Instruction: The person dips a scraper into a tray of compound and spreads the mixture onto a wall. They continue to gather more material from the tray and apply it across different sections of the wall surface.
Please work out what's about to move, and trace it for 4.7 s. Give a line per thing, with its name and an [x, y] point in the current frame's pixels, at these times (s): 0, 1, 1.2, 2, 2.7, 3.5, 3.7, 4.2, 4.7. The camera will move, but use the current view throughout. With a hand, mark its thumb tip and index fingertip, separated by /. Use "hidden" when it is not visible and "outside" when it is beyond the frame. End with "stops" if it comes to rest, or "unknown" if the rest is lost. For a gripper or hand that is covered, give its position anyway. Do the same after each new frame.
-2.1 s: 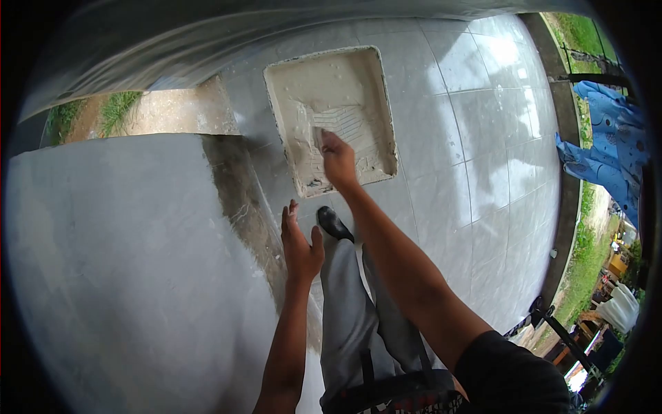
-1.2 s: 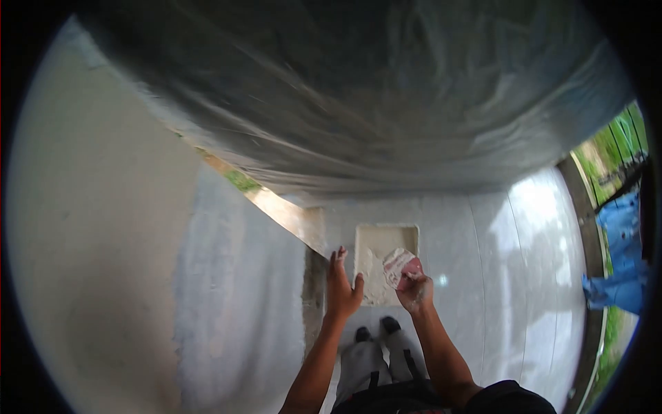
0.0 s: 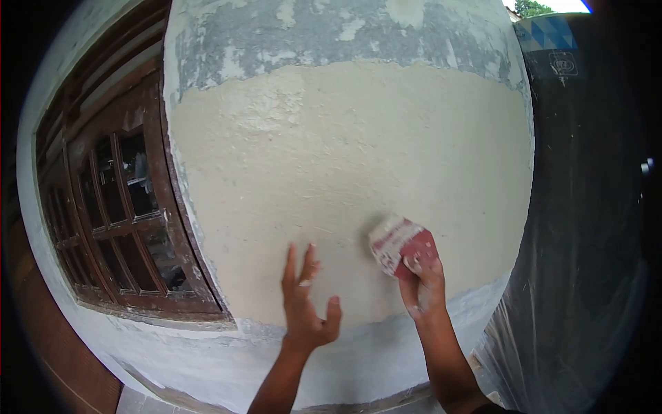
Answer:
red plastic scraper: [403, 246] [342, 114] [316, 112] [329, 111] [305, 118] [331, 109] [350, 105] [371, 98] [356, 93]
left hand: [335, 294]/[315, 262] [203, 242]/[175, 213] [206, 239]/[176, 213] [223, 239]/[187, 210] [284, 214]/[254, 183] [297, 225]/[273, 191] [298, 225]/[274, 191] [300, 226]/[277, 193] [302, 223]/[279, 191]
right hand: [407, 259]/[411, 230] [344, 130]/[316, 126] [329, 128]/[301, 126] [342, 127]/[313, 126] [324, 132]/[297, 132] [343, 122]/[318, 119] [357, 118]/[336, 112] [379, 110]/[358, 100] [363, 108]/[341, 99]

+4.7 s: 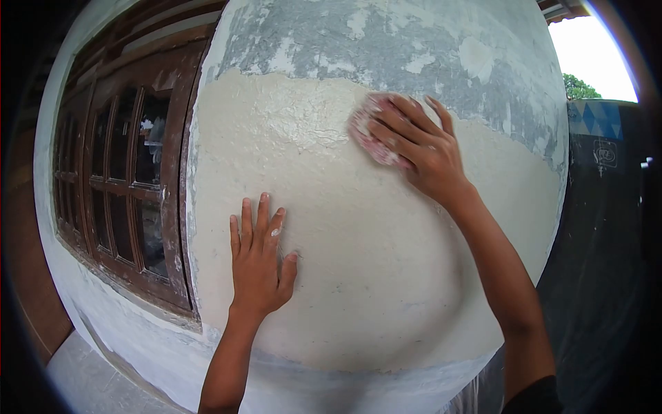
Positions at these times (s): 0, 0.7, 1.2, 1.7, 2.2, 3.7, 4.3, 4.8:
red plastic scraper: [383, 128] [394, 142] [383, 110] [499, 222] outside outside outside outside
left hand: [291, 250]/[277, 211] [303, 246]/[292, 203] [334, 252]/[324, 206] [408, 308]/[417, 267] outside outside outside outside
right hand: [386, 147]/[366, 130] [399, 156]/[379, 143] [399, 123]/[373, 108] [503, 238]/[497, 208] outside outside outside outside

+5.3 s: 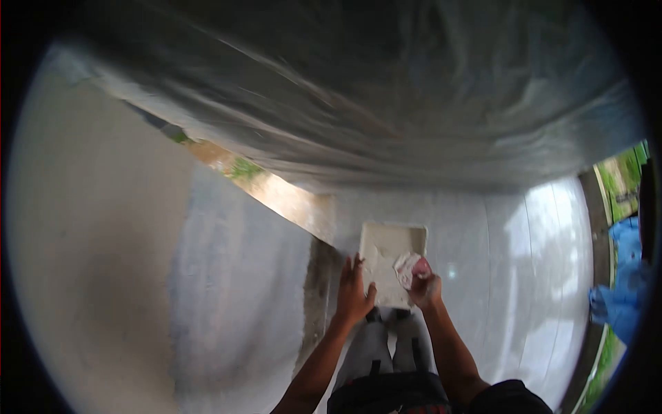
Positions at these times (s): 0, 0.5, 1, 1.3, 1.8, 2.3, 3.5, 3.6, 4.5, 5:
red plastic scraper: [412, 270] [428, 313] hidden hidden hidden hidden hidden hidden hidden hidden
left hand: [371, 285]/[361, 260] [401, 399]/[376, 402] unknown
right hand: [421, 273]/[411, 255] [443, 329]/[425, 297] unknown

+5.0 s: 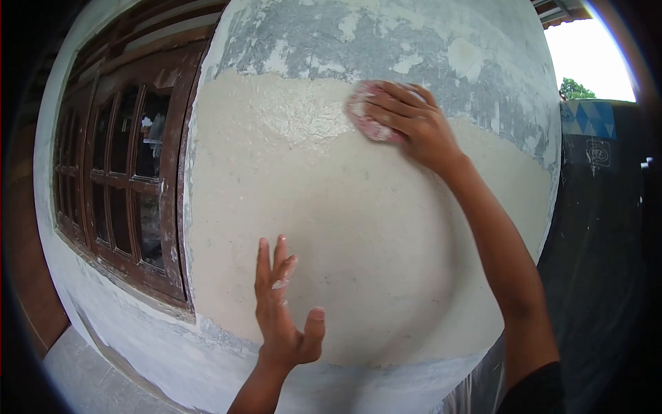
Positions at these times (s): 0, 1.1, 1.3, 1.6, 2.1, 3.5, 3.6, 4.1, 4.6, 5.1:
red plastic scraper: [378, 112] [370, 129] [396, 147] [347, 148] [385, 138] [414, 183] [431, 204] [500, 351] outside outside
left hand: [322, 306]/[289, 255] [317, 281]/[284, 234] [309, 292]/[280, 242] [323, 290]/[291, 238] [311, 303]/[284, 253] [284, 308]/[259, 258] [308, 310]/[285, 260] [464, 371]/[468, 338] outside/[499, 407] outside
right hand: [384, 128]/[367, 110] [372, 149]/[357, 129] [396, 166]/[385, 149] [354, 169]/[337, 153] [393, 150]/[377, 134] [426, 198]/[408, 174] [448, 222]/[430, 193] [499, 369]/[507, 341] outside outside

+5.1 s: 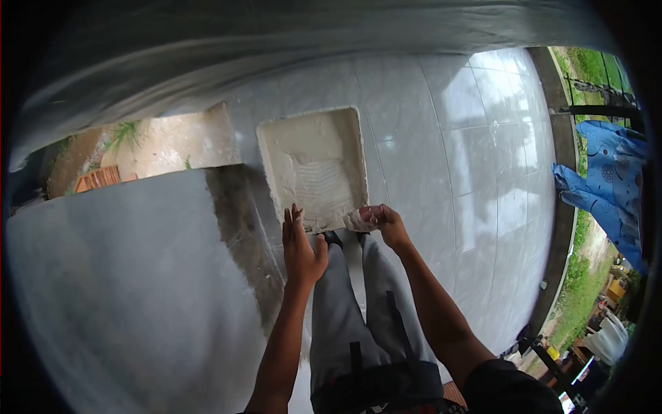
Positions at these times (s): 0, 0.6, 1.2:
red plastic scraper: [361, 219] [363, 191] [375, 182]
left hand: [318, 237]/[301, 211] [317, 216]/[300, 195] [316, 216]/[299, 196]
right hand: [373, 216]/[367, 214] [367, 182]/[363, 178] [377, 172]/[374, 169]

